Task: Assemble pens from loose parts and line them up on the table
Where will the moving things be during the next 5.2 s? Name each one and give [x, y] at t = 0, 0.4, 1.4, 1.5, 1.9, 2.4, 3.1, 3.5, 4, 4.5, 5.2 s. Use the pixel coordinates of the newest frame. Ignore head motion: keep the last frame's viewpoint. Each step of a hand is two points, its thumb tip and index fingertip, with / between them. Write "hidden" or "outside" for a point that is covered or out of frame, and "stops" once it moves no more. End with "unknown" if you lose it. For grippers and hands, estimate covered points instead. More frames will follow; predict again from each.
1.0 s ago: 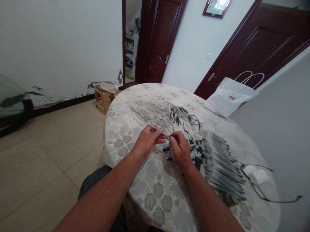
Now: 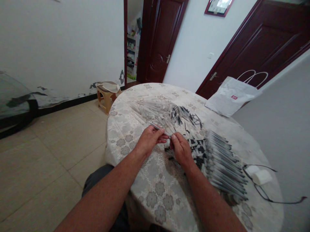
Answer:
translucent grey pen with black tip: [160, 130] [172, 127] [176, 135] [174, 136] [173, 138] [169, 138] [169, 138] [178, 144] [226, 154] [223, 156] hidden
left hand: [165, 129]/[162, 130] [168, 133]/[167, 134] [165, 130]/[164, 126] [163, 129]/[160, 125] [161, 128]/[161, 125] [160, 125]/[157, 126] [162, 126]/[159, 127] [176, 138]/[173, 140] [173, 135]/[170, 138] [166, 129]/[164, 132] [162, 126]/[160, 129]
right hand: [174, 136]/[172, 145] [177, 136]/[176, 139] [185, 145]/[183, 145] [184, 147]/[182, 146] [182, 147]/[180, 147] [178, 149]/[176, 145] [179, 147]/[176, 149] [182, 150]/[181, 149] [229, 156]/[226, 155] [231, 161]/[225, 158] [177, 133]/[177, 133]

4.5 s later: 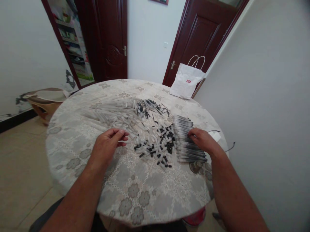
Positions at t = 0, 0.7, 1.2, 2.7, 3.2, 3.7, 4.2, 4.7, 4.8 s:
translucent grey pen barrel: hidden hidden [114, 134] [117, 135] [118, 135] [118, 134] [121, 135] [124, 134] [124, 135]
thin black ink refill: hidden hidden [143, 127] [145, 127] [140, 129] [138, 141] [129, 138] [125, 134] hidden
left hand: [125, 131]/[125, 134] [118, 129]/[120, 132] [120, 131]/[122, 134] [122, 131]/[122, 136] [116, 129]/[116, 133] [118, 129]/[119, 132] [120, 130]/[120, 133] [119, 130]/[119, 133] [126, 133]/[126, 135]
right hand: [192, 137]/[188, 137] [144, 129]/[145, 128] [145, 131]/[146, 130] [149, 129]/[149, 128] [143, 134]/[143, 134] [140, 143]/[140, 143] [138, 143]/[138, 143] [142, 137]/[143, 135] [140, 139]/[143, 137]

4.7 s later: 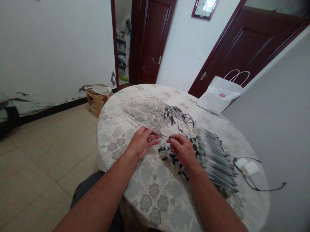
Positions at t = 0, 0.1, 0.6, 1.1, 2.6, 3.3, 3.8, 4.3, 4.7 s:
translucent grey pen barrel: [155, 133] [156, 134] [149, 129] [149, 130] [154, 133] stops
small black pen tip: hidden hidden hidden [172, 144] [166, 139] stops
left hand: [154, 128]/[152, 131] [159, 132]/[157, 134] [148, 126]/[150, 128] [151, 127]/[150, 130] [158, 132]/[157, 133] [160, 133]/[157, 133] [160, 133]/[158, 134] stops
right hand: [171, 140]/[171, 138] [170, 141]/[171, 140] [175, 138]/[175, 138] [173, 145]/[171, 143] [168, 140]/[168, 139] [167, 140]/[168, 139] [170, 138]/[167, 146] [170, 140]/[168, 148] [169, 141]/[167, 144]

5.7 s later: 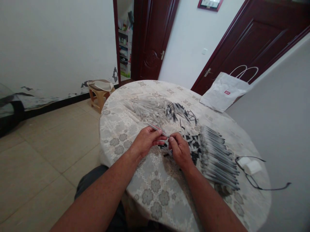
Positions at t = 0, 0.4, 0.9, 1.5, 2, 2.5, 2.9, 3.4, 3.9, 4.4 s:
translucent grey pen barrel: [158, 131] [158, 130] [172, 125] [165, 128] [158, 128] [158, 130] [157, 130] [159, 130] [195, 137] [215, 144]
left hand: [163, 131]/[161, 132] [165, 131]/[163, 132] [166, 143]/[165, 140] [152, 120]/[150, 117] [149, 118]/[148, 118] [150, 118]/[149, 119] [151, 119]/[150, 119] [155, 121]/[154, 121] [164, 128]/[163, 130] [162, 126]/[160, 127]
right hand: [171, 138]/[169, 142] [171, 138]/[169, 139] [180, 133]/[178, 133] [175, 138]/[173, 136] [169, 140]/[168, 139] [167, 142]/[166, 138] [166, 143]/[164, 140] [165, 138]/[165, 140] [198, 142]/[196, 142] [219, 148]/[216, 146]

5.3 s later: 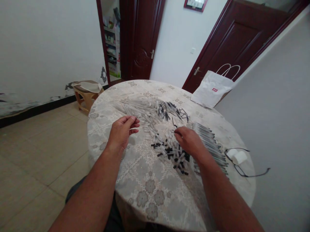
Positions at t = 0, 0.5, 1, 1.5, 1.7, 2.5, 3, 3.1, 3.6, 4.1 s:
translucent grey pen barrel: hidden [132, 120] [136, 124] [143, 130] [140, 127] [139, 125] [139, 125] [139, 126] [142, 126] [143, 127]
thin black ink refill: hidden hidden hidden hidden hidden hidden hidden [165, 126] [167, 130] [162, 132]
small bunch of black ink refills: hidden hidden hidden [160, 112] [160, 112] [163, 113] [163, 121] [162, 123] stops
left hand: [136, 117]/[137, 120] [135, 118]/[136, 121] [142, 123]/[143, 126] [149, 125]/[148, 129] [144, 125]/[143, 126] [144, 125]/[143, 127] [143, 126]/[142, 128] [144, 125]/[143, 128] [147, 126]/[145, 129] [146, 125]/[143, 127]
right hand: [176, 134]/[175, 135] [158, 130]/[159, 130] [171, 129]/[171, 132] [161, 130]/[160, 134] [176, 127]/[173, 127] [166, 118]/[169, 118] [167, 128]/[167, 126] [167, 130]/[168, 129] [170, 134]/[172, 139] [167, 137]/[163, 137]

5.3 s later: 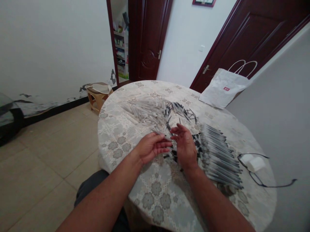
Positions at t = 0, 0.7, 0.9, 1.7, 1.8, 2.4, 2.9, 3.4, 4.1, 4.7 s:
translucent grey pen barrel: [161, 135] [151, 129] [150, 129] [153, 131] [154, 131] [154, 130] [155, 131] [156, 132] stops
left hand: [165, 136]/[164, 136] [151, 127]/[151, 128] [151, 127]/[149, 128] [156, 129]/[155, 131] [158, 129]/[157, 131] [159, 130]/[157, 130] [161, 132]/[158, 131] [162, 132]/[158, 133] stops
right hand: [185, 135]/[178, 126] [169, 144]/[165, 139] [168, 143]/[164, 137] [167, 138]/[166, 137] [167, 138]/[168, 137] [167, 138]/[167, 135] [168, 138]/[167, 136] [171, 137]/[169, 137] [169, 139]/[169, 139] [171, 138]/[169, 144]

